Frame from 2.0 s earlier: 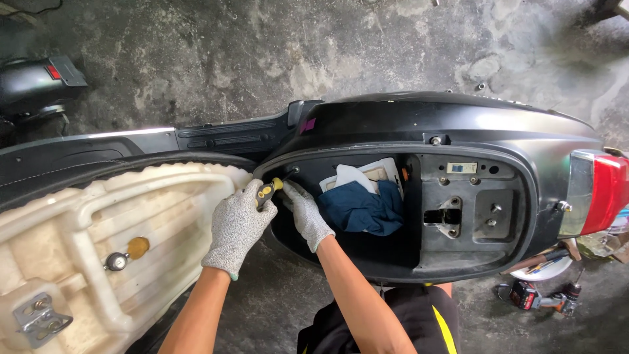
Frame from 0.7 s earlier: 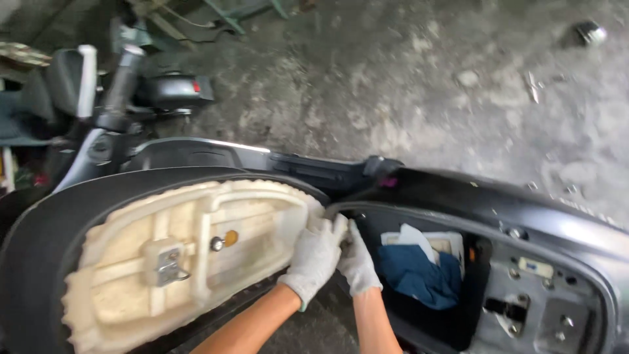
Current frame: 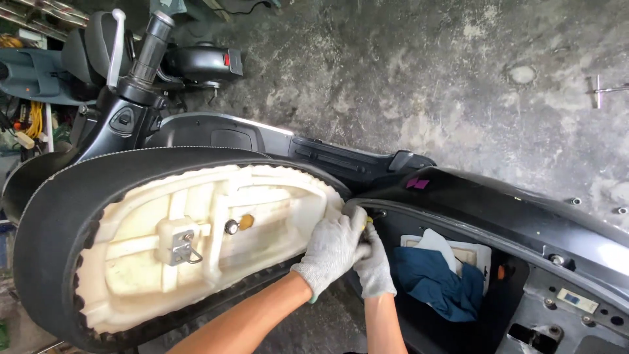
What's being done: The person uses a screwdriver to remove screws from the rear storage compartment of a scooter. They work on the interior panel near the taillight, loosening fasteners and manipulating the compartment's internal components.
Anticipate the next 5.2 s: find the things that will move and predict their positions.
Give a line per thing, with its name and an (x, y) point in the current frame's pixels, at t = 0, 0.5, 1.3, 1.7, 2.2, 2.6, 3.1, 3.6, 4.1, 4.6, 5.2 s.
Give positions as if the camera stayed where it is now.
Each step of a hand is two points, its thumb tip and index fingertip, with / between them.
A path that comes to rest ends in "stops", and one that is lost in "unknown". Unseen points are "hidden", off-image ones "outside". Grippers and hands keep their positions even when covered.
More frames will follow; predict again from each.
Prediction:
left hand: (368, 249)/(353, 217) (364, 214)/(350, 238) (373, 230)/(357, 232) (365, 240)/(346, 233) (356, 241)/(366, 219) (359, 222)/(344, 246) (367, 222)/(357, 245) (367, 225)/(354, 240) (361, 242)/(346, 233) (357, 241)/(363, 221) (361, 245)/(345, 231)

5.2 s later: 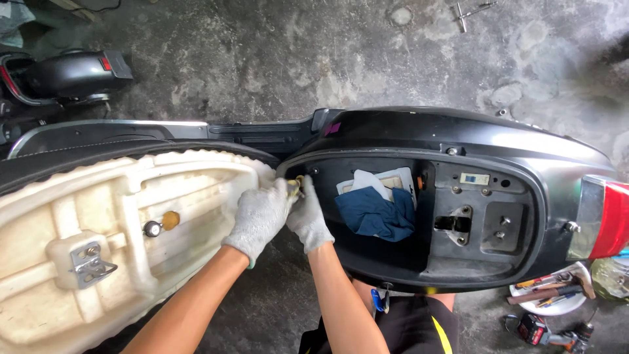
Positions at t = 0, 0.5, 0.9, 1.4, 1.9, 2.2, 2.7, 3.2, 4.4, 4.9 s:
yellow and black screwdriver: (295, 185) (294, 192) (292, 225) (293, 224) (295, 222) (295, 222) (302, 216) (304, 216) (301, 220) (304, 225)
left hand: (293, 199)/(275, 193) (301, 204)/(285, 195) (294, 233)/(281, 233) (296, 235)/(279, 231) (295, 229)/(282, 235) (297, 228)/(283, 236) (292, 232)/(290, 217) (302, 223)/(287, 225) (296, 223)/(287, 232) (306, 237)/(292, 222)
right hand: (308, 180)/(287, 182) (304, 179)/(281, 186) (302, 214)/(285, 218) (300, 215)/(291, 219) (301, 217)/(296, 218) (301, 217)/(296, 218) (304, 216)/(296, 214) (312, 216)/(289, 213) (307, 216)/(289, 214) (308, 210)/(300, 213)

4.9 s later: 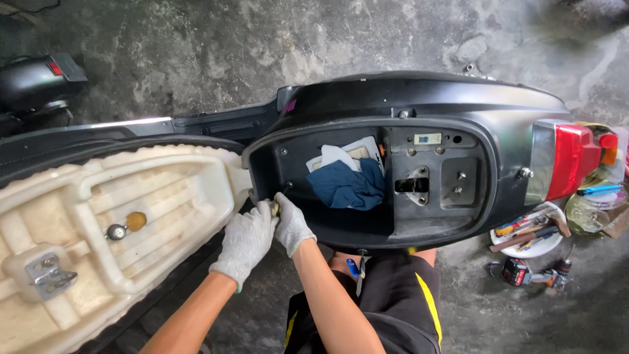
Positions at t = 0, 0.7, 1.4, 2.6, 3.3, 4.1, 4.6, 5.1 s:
left hand: (275, 219)/(260, 206) (266, 214)/(258, 205) (270, 223)/(251, 229) (263, 227)/(263, 205) (265, 218)/(248, 218) (260, 213)/(249, 230) (258, 216)/(248, 234) (260, 214)/(256, 229)
right hand: (279, 192)/(272, 196) (274, 194)/(265, 203) (279, 196)/(265, 205) (270, 190)/(260, 203) (272, 195)/(261, 204) (272, 203)/(266, 209) stops

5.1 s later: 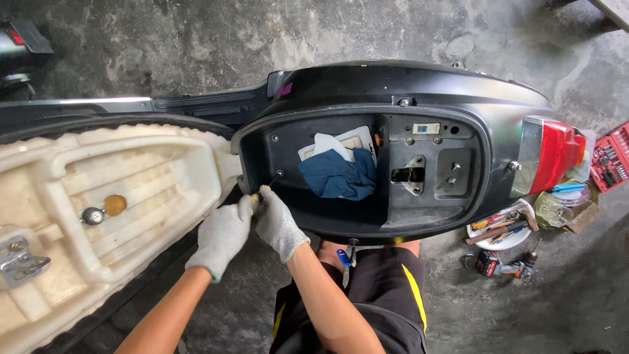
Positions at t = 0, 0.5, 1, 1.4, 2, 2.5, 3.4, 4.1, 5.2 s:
yellow and black screwdriver: (258, 196) (254, 193) (221, 233) (244, 266) (253, 280) (258, 266) (397, 174) (411, 153) (410, 159)
left hand: (251, 199)/(246, 215) (252, 226)/(238, 214) (203, 269)/(200, 260) (225, 309)/(214, 296) (235, 311)/(229, 297) (236, 307)/(232, 285) (420, 207)/(390, 198) (433, 154)/(403, 168) (437, 195)/(457, 141)
right hand: (264, 187)/(255, 195) (246, 189)/(239, 204) (278, 184)/(280, 169) (284, 171)/(284, 168) (284, 180)/(281, 167) (276, 180)/(285, 172) (406, 154)/(389, 151) (416, 153)/(382, 146) (393, 143)/(372, 147)

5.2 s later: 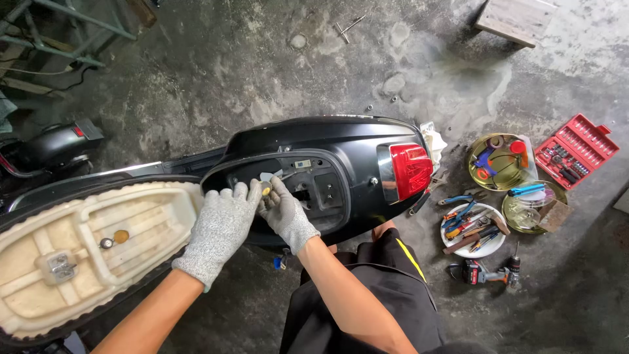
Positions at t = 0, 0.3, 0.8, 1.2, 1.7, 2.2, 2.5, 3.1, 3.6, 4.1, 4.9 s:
left hand: (251, 208)/(253, 177) (252, 178)/(240, 203) (264, 205)/(244, 204) (260, 207)/(260, 177) (262, 185)/(246, 211) (257, 185)/(244, 207) (259, 217)/(257, 187) (257, 213)/(254, 177) (267, 211)/(252, 187) (262, 206)/(246, 174) (269, 201)/(241, 205)

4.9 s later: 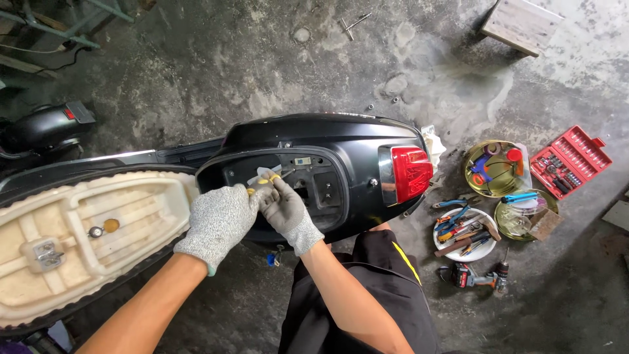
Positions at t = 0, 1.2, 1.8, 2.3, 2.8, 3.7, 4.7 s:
yellow and black screwdriver: (270, 179) (274, 182) (282, 177) (289, 178) (289, 178) (288, 177) (293, 175)
left hand: (268, 197)/(239, 200) (266, 197)/(245, 195) (276, 195)/(251, 195) (286, 197)/(260, 198) (289, 202)/(265, 181) (277, 188)/(257, 193) (278, 189)/(275, 175)
right hand: (279, 175)/(265, 171) (286, 183)/(270, 176) (297, 175)/(281, 170) stops

